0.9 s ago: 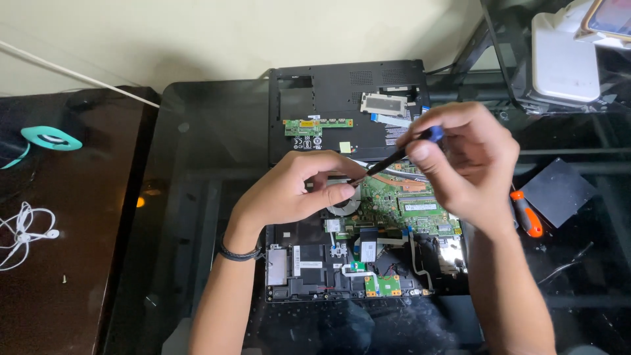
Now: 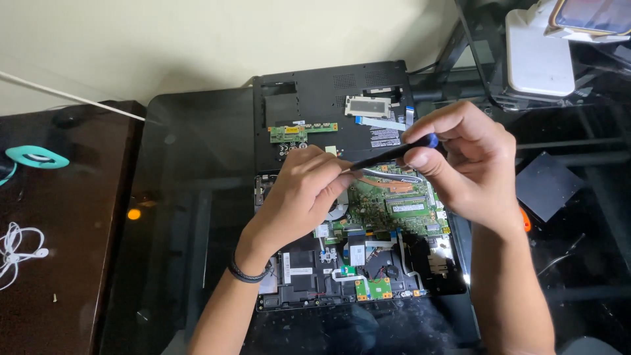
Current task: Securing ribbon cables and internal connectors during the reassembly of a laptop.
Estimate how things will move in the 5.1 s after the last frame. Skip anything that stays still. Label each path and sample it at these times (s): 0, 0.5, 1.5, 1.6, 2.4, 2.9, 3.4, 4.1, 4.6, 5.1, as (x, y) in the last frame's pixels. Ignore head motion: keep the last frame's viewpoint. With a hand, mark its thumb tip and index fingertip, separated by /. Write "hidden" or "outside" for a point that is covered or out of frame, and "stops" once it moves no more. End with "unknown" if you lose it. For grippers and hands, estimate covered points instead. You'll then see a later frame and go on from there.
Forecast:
black screwdriver with blue cap: (390, 155) (310, 95) (292, 145) (287, 143) (289, 147) (289, 147) (280, 146) (265, 153) stops
silver tweezers: (388, 176) (354, 166) (366, 132) (382, 132) stops
left hand: (354, 179)/(352, 182) (283, 144)/(305, 151) (267, 170)/(271, 178) (272, 176)/(269, 181) (272, 199)/(267, 186) (272, 199)/(267, 186) (272, 197)/(258, 188) (259, 196)/(251, 188) (257, 201)/(247, 193) (260, 191)/(249, 194)
right hand: (410, 153)/(415, 135) (370, 171)/(370, 165) (394, 133)/(387, 124) (416, 143)/(414, 136) (429, 164)/(428, 160) (427, 164)/(428, 163) (433, 167)/(434, 169) (430, 171)/(433, 166) (431, 164)/(431, 161) (428, 165)/(434, 172)

